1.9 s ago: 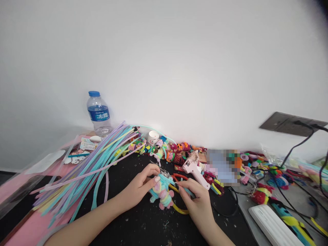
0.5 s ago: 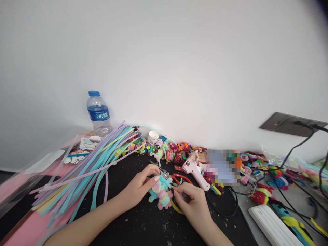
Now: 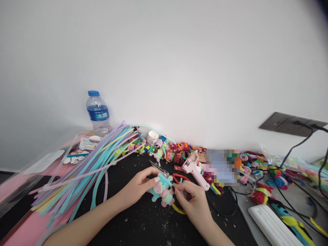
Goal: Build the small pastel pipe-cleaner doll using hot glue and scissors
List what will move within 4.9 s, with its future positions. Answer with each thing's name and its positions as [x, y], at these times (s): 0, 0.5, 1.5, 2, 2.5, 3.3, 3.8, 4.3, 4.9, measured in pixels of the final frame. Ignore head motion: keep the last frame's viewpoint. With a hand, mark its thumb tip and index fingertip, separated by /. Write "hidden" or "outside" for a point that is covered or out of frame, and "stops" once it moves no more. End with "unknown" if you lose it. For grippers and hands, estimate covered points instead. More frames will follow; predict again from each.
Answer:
left hand: [160, 179]/[162, 178] [159, 177]/[161, 179] [160, 179]/[161, 178] [157, 177]/[160, 173] [156, 176]/[159, 171] [157, 177]/[160, 172] stops

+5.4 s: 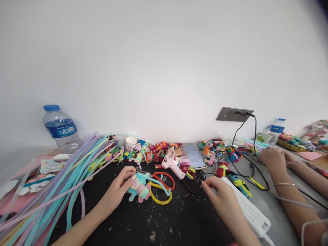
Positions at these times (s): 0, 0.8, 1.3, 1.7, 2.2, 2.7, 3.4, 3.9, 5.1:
pastel pipe-cleaner doll: [140, 188] [139, 187] [139, 187] [138, 187] [139, 188] [140, 187] [136, 180] stops
white power bank: [247, 208] [245, 203] [242, 204] [240, 205] [239, 205] [233, 196] [223, 191] stops
left hand: [135, 176]/[136, 173] [135, 176]/[136, 173] [135, 176]/[135, 173] [135, 176]/[135, 172] [135, 175]/[135, 172] [135, 177]/[137, 174] [131, 170]/[131, 169] [131, 171]/[131, 168] [130, 170]/[132, 170]
right hand: [203, 182]/[203, 187] [246, 192]/[242, 192] [241, 195]/[241, 196] [241, 202]/[246, 212] [243, 206]/[242, 202] [229, 198]/[228, 188] [156, 173]/[151, 171] [155, 176]/[150, 177] [154, 179]/[152, 183]

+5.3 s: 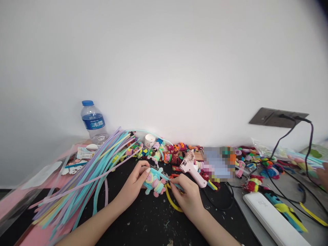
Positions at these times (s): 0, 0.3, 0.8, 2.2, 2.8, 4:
pastel pipe-cleaner doll: [155, 182] [154, 181] [154, 180] [157, 182] [158, 183] [159, 187]
left hand: [150, 169]/[150, 170] [149, 169]/[149, 169] [148, 168]/[149, 166] [148, 170]/[149, 169] [150, 171]/[150, 166] [153, 176]/[156, 174]
right hand: [174, 183]/[171, 186] [173, 184]/[170, 185] [172, 186]/[167, 184] [174, 186]/[168, 184] [176, 181]/[171, 179] [172, 183]/[168, 189]

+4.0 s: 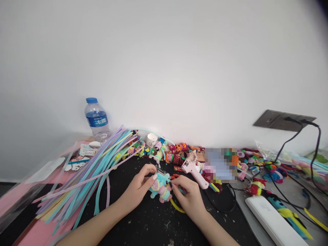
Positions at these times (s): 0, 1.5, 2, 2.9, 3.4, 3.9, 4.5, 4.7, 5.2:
pastel pipe-cleaner doll: [161, 187] [163, 188] [162, 187] [159, 191] [159, 190] [160, 190] [162, 193] [162, 193] [148, 168]
left hand: [155, 176]/[158, 173] [156, 177]/[160, 176] [157, 178]/[159, 174] [160, 182]/[158, 180] [159, 183]/[158, 179] [159, 182]/[158, 179] [160, 188]/[160, 184] [160, 185]/[159, 181] [143, 162]/[141, 159]
right hand: [174, 183]/[170, 189] [176, 182]/[170, 180] [175, 182]/[170, 182] [171, 186]/[166, 186] [171, 186]/[168, 188] [172, 185]/[168, 189] [174, 185]/[172, 188] [176, 183]/[175, 180] [193, 173]/[198, 163]

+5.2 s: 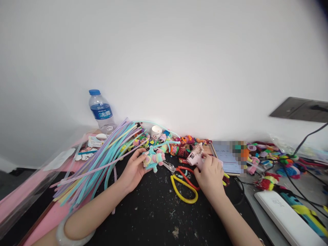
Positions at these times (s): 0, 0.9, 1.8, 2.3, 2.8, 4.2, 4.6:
pastel pipe-cleaner doll: [153, 159] [152, 156] [156, 163] [158, 167] [160, 171] [162, 176] [161, 176]
pink hot glue gun: [196, 158] [198, 164] [193, 166] [192, 167] [191, 168] [191, 171] [191, 171]
left hand: [148, 154]/[146, 151] [146, 153]/[143, 150] [151, 156]/[149, 152] [153, 159]/[152, 155] [155, 161]/[154, 158] [159, 166]/[157, 164] [159, 165]/[157, 163]
right hand: [199, 166]/[204, 156] [188, 168]/[187, 165] [188, 170]/[188, 173] [187, 171]/[187, 171] [188, 172]/[186, 172] [184, 174]/[184, 179] [185, 173]/[183, 177]

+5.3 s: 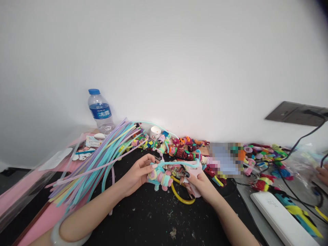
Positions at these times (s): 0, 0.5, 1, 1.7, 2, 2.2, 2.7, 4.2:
pastel pipe-cleaner doll: [159, 176] [159, 176] [159, 176] [158, 174] [158, 173] [157, 171] [151, 158] [163, 173]
pink hot glue gun: [190, 170] [189, 170] [189, 169] [190, 169] [190, 169] [191, 169] [192, 161] [190, 159]
left hand: [156, 165]/[155, 163] [156, 165]/[154, 163] [155, 164]/[154, 163] [154, 163]/[153, 160] [154, 162]/[152, 160] [153, 161]/[151, 158] [144, 152]/[143, 148] [158, 167]/[155, 168]
right hand: [187, 173]/[183, 178] [187, 173]/[184, 181] [185, 173]/[184, 182] [186, 174]/[183, 183] [184, 176]/[184, 181] [185, 175]/[184, 180] [191, 168]/[189, 158] unknown

